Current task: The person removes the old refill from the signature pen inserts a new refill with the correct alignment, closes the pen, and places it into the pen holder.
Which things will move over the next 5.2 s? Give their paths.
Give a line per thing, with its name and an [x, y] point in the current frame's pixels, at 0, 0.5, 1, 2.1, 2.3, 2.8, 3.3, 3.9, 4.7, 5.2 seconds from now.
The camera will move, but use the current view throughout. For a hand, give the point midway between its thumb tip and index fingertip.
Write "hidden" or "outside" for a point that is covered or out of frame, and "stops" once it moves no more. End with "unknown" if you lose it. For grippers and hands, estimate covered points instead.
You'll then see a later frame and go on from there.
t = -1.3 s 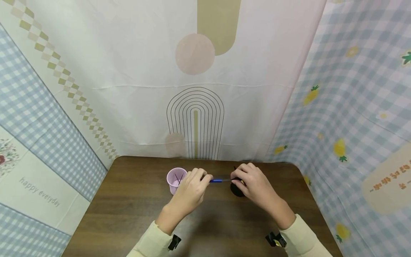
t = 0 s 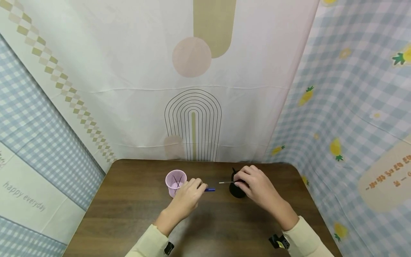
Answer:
blue pen barrel: [207, 190] [207, 197] [208, 210] [209, 226] [209, 227] [208, 226] [202, 226] stops
left hand: [204, 189] [202, 198] [204, 209] [205, 224] [205, 224] [204, 225] [206, 220] [205, 202] [208, 181] [216, 176]

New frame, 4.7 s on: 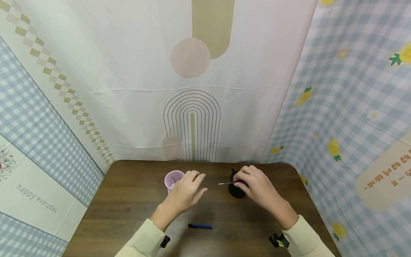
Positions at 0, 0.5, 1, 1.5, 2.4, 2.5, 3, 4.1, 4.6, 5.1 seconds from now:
thin pen refill: [230, 183] [229, 180] [228, 179] [227, 180] [227, 180] [227, 180] [226, 180] [222, 180] stops
left hand: [207, 182] [215, 177] [223, 178] [226, 179] [222, 179] [222, 179] [218, 179] [212, 179] [210, 180] [207, 180]

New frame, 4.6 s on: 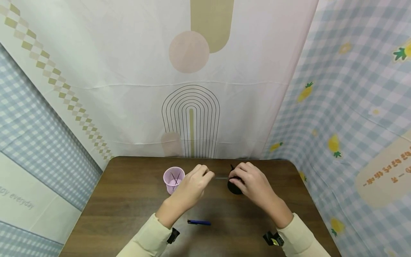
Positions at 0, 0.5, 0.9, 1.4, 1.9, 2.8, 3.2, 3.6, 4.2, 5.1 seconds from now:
thin pen refill: [220, 178] [218, 178] [216, 178] [211, 177] [205, 182] [205, 190] [205, 196] [203, 199] [203, 204] [203, 206]
left hand: [209, 177] [206, 177] [205, 177] [204, 178] [200, 181] [200, 189] [200, 193] [200, 197] [200, 201] [201, 203]

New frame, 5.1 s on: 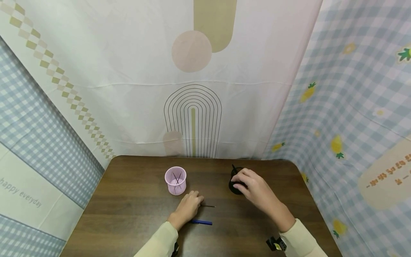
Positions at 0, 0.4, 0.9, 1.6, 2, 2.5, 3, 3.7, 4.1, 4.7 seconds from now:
left hand: [202, 203] [202, 203] [200, 201] [197, 192] [186, 177] [183, 172] stops

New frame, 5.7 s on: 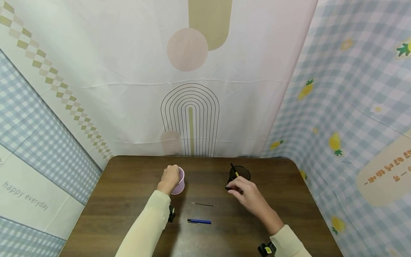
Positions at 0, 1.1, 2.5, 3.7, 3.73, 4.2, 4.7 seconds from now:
black pen front section: [232, 188] [231, 188] [234, 183] [237, 175] [237, 175] [238, 171] [238, 169]
thin pen refill: hidden hidden [179, 169] [184, 168] [185, 168] [191, 167] [194, 164]
left hand: [179, 175] [178, 176] [178, 171] [186, 169] [187, 169] [192, 168] [195, 165]
right hand: [229, 190] [229, 189] [234, 184] [237, 177] [237, 176] [238, 174] [239, 171]

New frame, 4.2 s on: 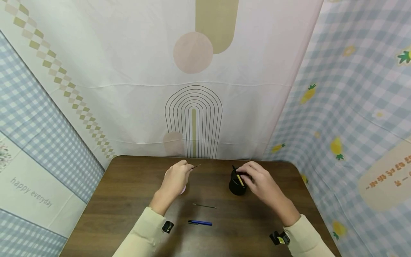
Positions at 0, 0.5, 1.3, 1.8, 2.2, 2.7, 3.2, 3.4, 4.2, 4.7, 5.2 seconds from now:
black pen front section: [240, 173] [240, 170] [238, 168] [237, 168] [235, 169] [234, 171] stops
thin pen refill: [193, 168] [197, 165] [209, 167] [214, 168] [219, 169] [221, 170] [223, 171] stops
left hand: [194, 169] [197, 166] [208, 167] [213, 169] [215, 168] [217, 169] [218, 171] [219, 170] [222, 173] [224, 173] [222, 169]

